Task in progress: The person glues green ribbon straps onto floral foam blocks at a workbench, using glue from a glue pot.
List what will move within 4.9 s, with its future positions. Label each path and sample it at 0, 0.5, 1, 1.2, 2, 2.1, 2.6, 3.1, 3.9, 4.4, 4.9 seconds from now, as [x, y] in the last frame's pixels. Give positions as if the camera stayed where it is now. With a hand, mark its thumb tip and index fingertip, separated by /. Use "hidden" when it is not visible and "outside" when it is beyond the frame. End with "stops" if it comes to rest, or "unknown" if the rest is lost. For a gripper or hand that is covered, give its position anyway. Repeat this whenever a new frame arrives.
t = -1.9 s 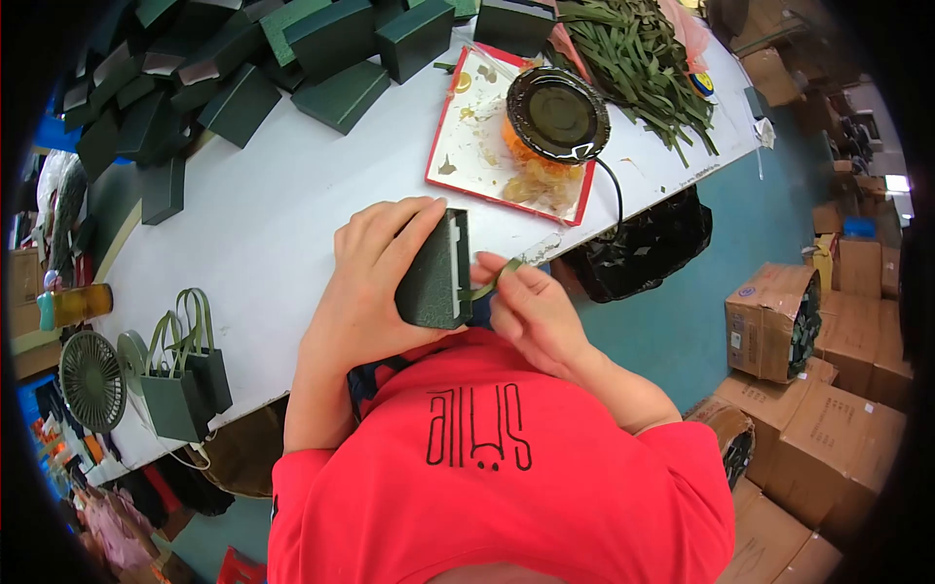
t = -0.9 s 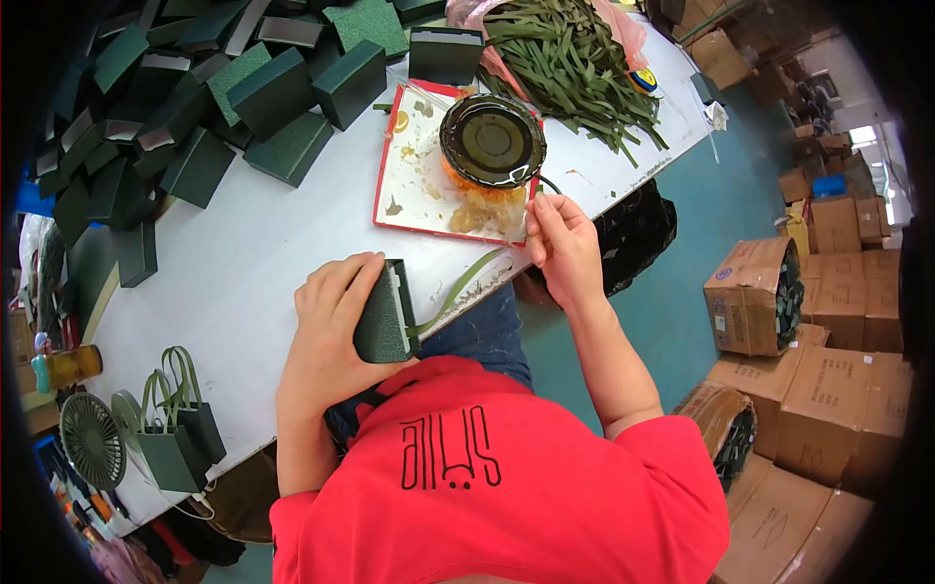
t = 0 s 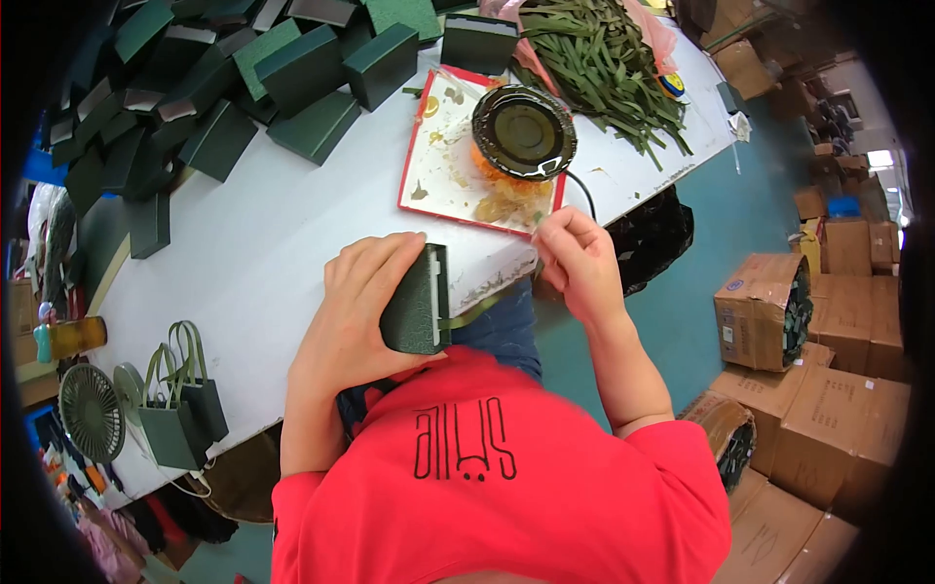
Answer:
dark green box block: [416, 301] [425, 322] [428, 335] [421, 322] [429, 325] [422, 322] [435, 330] [319, 271] [322, 266] [338, 280] [338, 282]
green ribbon strap: [489, 301] [471, 353] [459, 351] [481, 331] [466, 322] [473, 320] [466, 346] [373, 206] [354, 257] [343, 290] [342, 291]
green ribbon strap: hidden hidden hidden hidden hidden hidden hidden hidden hidden [619, 111] [650, 202]
left hand: [431, 354]/[420, 243] [433, 366]/[436, 254] [431, 365]/[450, 279] [426, 362]/[434, 261] [434, 360]/[445, 266] [430, 360]/[433, 261] [436, 362]/[458, 279] [347, 295]/[306, 232] [351, 314]/[336, 293] [361, 323]/[349, 248] [358, 324]/[341, 244]
right hand: [541, 225]/[537, 237] [462, 291]/[469, 304] [454, 299]/[471, 316] [482, 261]/[480, 270] [468, 276]/[468, 241] [496, 250]/[493, 224] [460, 290]/[463, 302] [615, 177]/[597, 191] [589, 75]/[593, 81] [609, 95]/[611, 100] [672, 207]/[671, 220]

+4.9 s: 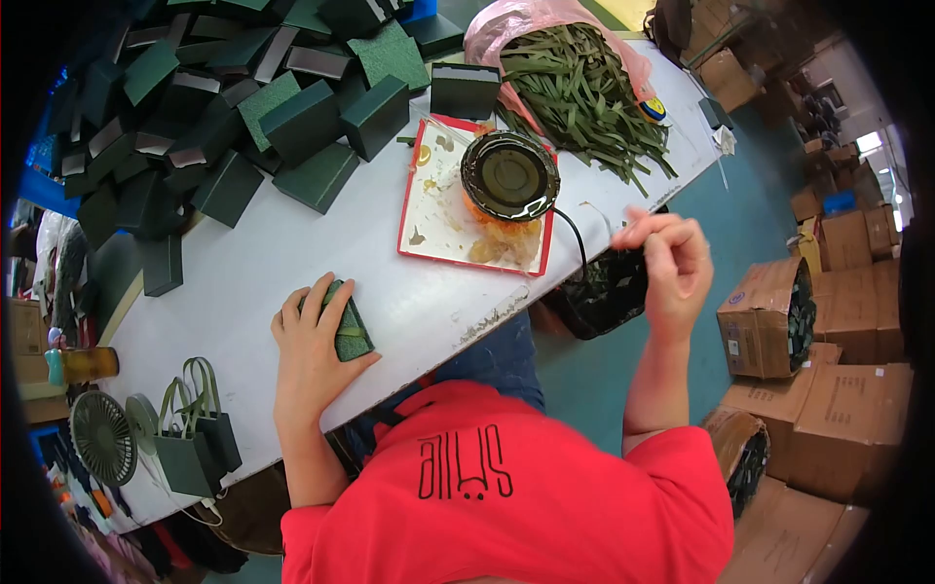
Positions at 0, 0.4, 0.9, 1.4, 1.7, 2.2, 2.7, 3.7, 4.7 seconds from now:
dark green box block: [345, 323] [352, 321] [352, 320] [351, 321] [352, 320] [380, 332] [397, 341] [394, 330] [402, 337]
green ribbon strap: [349, 331] [353, 330] [354, 330] [353, 331] [354, 330] [373, 348] [386, 353] [388, 345] [396, 354]
green ribbon strap: [625, 234] [554, 246] [547, 226] [546, 216] [543, 215] [483, 299] [420, 362] [438, 345] [489, 311]
left hand: [365, 361]/[346, 288] [369, 361]/[353, 287] [370, 361]/[354, 287] [371, 360]/[355, 287] [371, 360]/[354, 287] [406, 377]/[379, 278] [417, 389]/[399, 282] [418, 367]/[390, 275] [418, 383]/[405, 290]
right hand: [646, 236]/[647, 248] [551, 240]/[549, 228] [545, 223]/[541, 230] [537, 218]/[536, 231] [538, 216]/[544, 232] [483, 307]/[489, 313] [420, 364]/[437, 371] [438, 376]/[438, 395] [559, 240]/[550, 245]

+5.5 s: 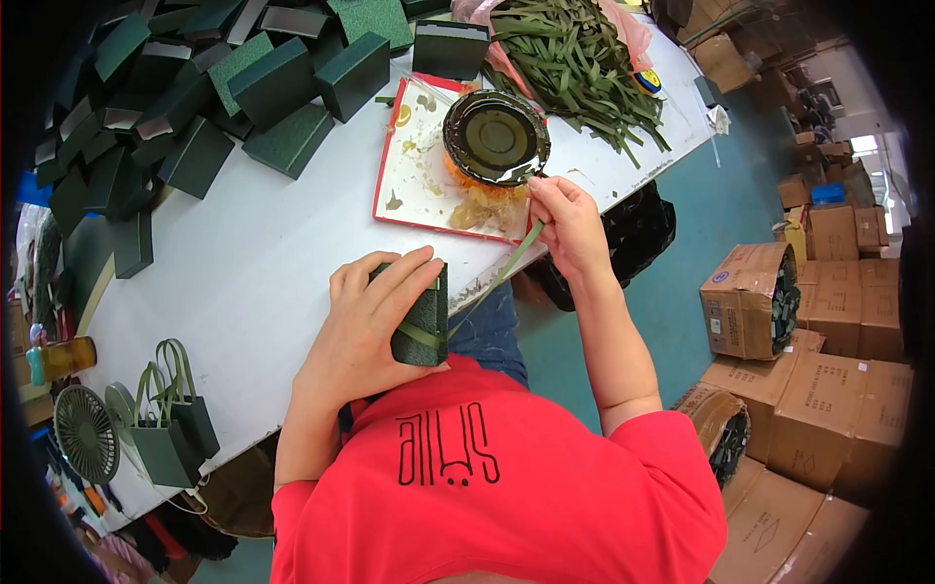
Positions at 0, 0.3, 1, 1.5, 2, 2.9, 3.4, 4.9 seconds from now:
dark green box block: [419, 314] [407, 317] [406, 337] [396, 327] [375, 320] [200, 436] hidden hidden
green ribbon strap: [416, 334] [399, 333] [396, 351] [388, 341] [375, 332] hidden hidden hidden
green ribbon strap: [504, 269] [489, 321] [476, 360] [484, 346] [431, 300] [176, 373] hidden hidden
green box with ribbon handles: [167, 454] [167, 454] [167, 454] [167, 454] [167, 454] [169, 532] hidden hidden
green box with ribbon handles: [199, 425] [199, 425] [199, 425] [199, 425] [199, 425] [180, 493] hidden hidden
left hand: [434, 361]/[438, 267] [426, 369]/[420, 257] [417, 387]/[419, 274] [410, 378]/[406, 269] [401, 365]/[379, 260] [217, 430]/[176, 421] [182, 354]/[149, 327] [114, 176]/[105, 178]
right hand: [535, 178]/[528, 192] [521, 229]/[517, 239] [435, 304]/[449, 317] [447, 273]/[437, 287] [492, 251]/[488, 246] [453, 259]/[453, 267] [449, 302]/[443, 305] [615, 583]/[593, 563]

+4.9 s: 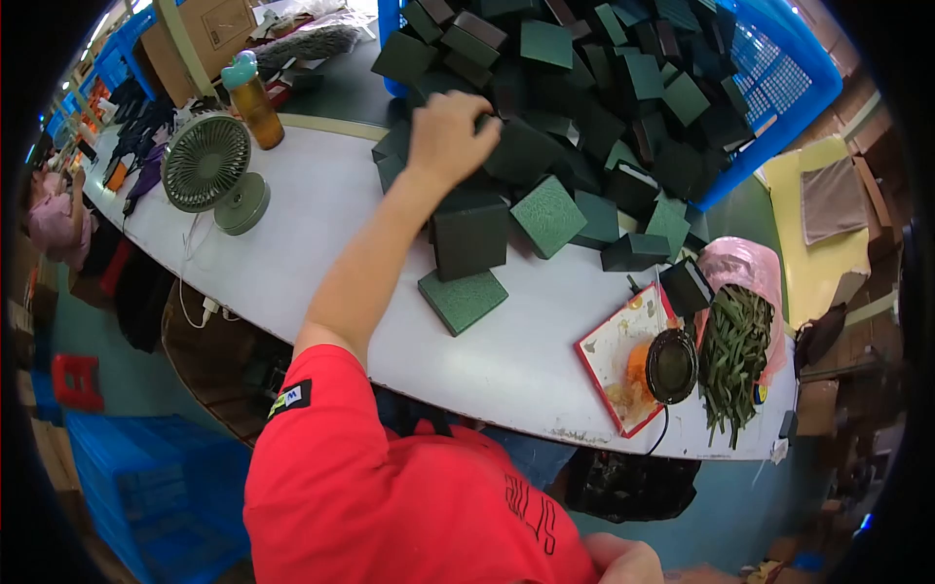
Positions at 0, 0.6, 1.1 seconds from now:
dark green box block: [462, 298] [476, 305] [482, 281]
left hand: [495, 122]/[484, 109] [480, 319]/[502, 274] [494, 306]/[511, 275]
right hand: outside [645, 518]/[637, 503] [730, 417]/[727, 414]

